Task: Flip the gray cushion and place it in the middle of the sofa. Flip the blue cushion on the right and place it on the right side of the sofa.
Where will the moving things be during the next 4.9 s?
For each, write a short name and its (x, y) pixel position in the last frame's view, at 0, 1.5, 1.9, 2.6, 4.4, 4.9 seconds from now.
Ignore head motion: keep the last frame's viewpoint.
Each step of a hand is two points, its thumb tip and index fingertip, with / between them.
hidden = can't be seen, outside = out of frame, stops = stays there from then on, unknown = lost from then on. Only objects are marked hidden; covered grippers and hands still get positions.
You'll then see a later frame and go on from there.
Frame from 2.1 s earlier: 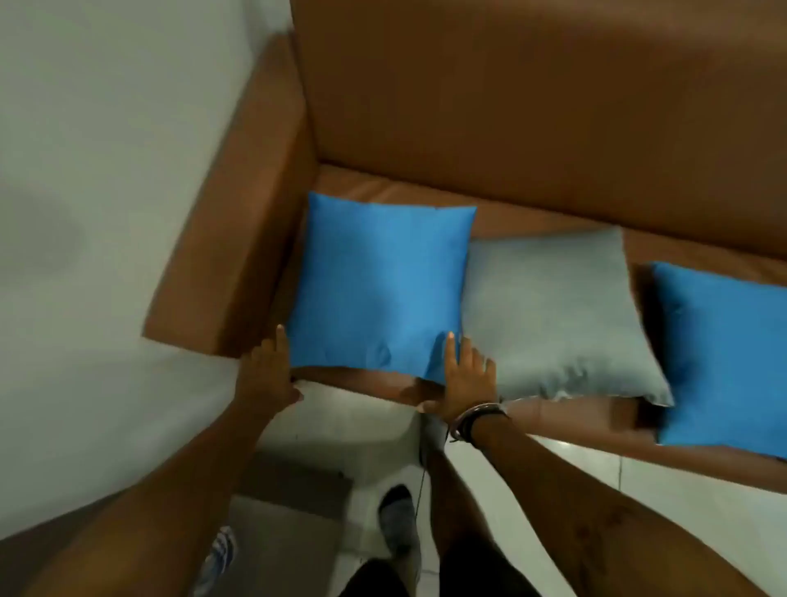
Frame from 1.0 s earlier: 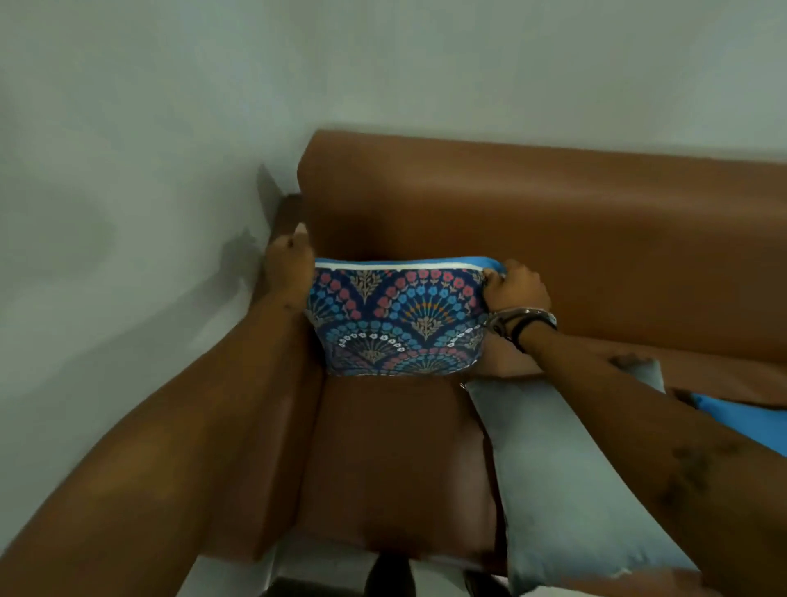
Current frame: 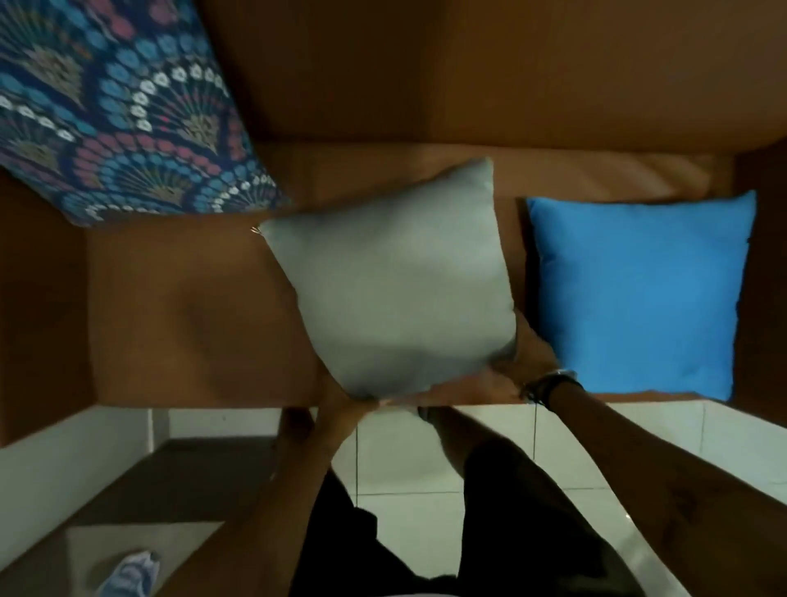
gray cushion with cream floral face: (400, 283) (459, 105) stops
blue cushion with fan-patterned face: (639, 295) (639, 295) (639, 295) (639, 295) (725, 168) (663, 126)
left hand: (381, 382)/(349, 349) (97, 173)/(63, 121) (148, 221)/(125, 186) (409, 189)/(419, 124) (760, 141)/(714, 129) (752, 172)/(783, 113)
right hand: (486, 364)/(511, 306) (130, 158)/(103, 95) (162, 223)/(136, 179) (446, 167)/(456, 115) unknown

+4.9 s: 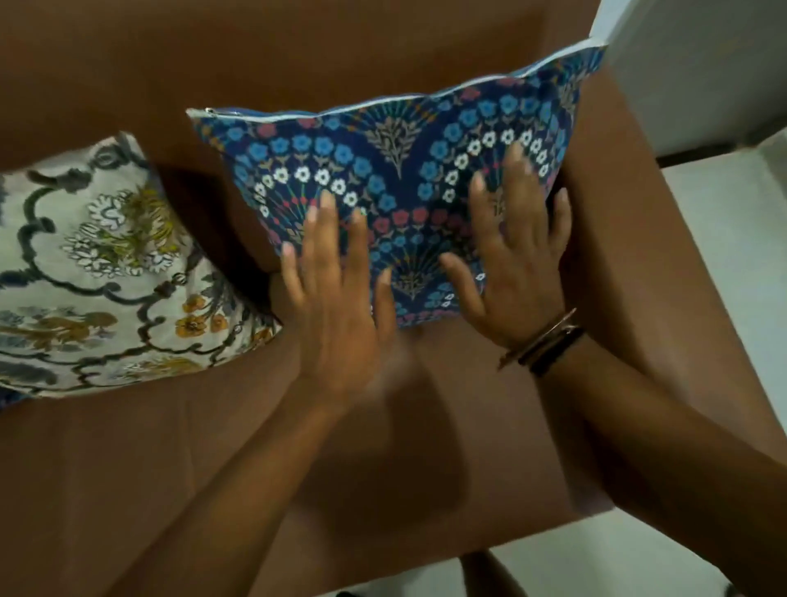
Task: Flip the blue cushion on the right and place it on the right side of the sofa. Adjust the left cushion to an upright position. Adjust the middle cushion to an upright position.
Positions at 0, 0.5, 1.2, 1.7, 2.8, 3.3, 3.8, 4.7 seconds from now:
gray cushion with cream floral face: (101, 277) (101, 277) (101, 277) (101, 277) (101, 277) (101, 277) (106, 289) outside
left hand: (382, 265)/(346, 208) (344, 320)/(284, 294) (235, 518)/(209, 458) outside outside outside outside outside
right hand: (447, 246)/(486, 173) (505, 275)/(554, 232) (524, 426)/(549, 385) outside outside outside (187, 318)/(221, 289) outside

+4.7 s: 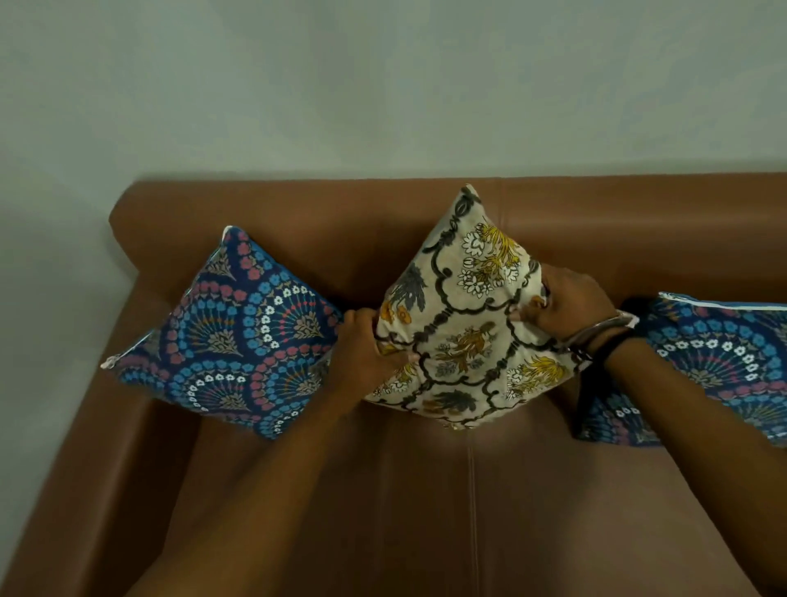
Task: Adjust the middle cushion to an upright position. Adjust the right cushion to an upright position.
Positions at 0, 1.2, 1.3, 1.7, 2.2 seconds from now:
gray cushion with cream floral face: (465, 329) (482, 348) stops
blue cushion with fan-patterned face: (701, 373) (701, 373) (701, 373) (674, 366) (779, 387)
left hand: (416, 355)/(381, 323) (525, 406)/(529, 349) (628, 430)/(648, 372) (755, 381)/(729, 306) outside
right hand: (513, 310)/(520, 281) (666, 401)/(696, 370) (733, 437)/(779, 413) outside outside

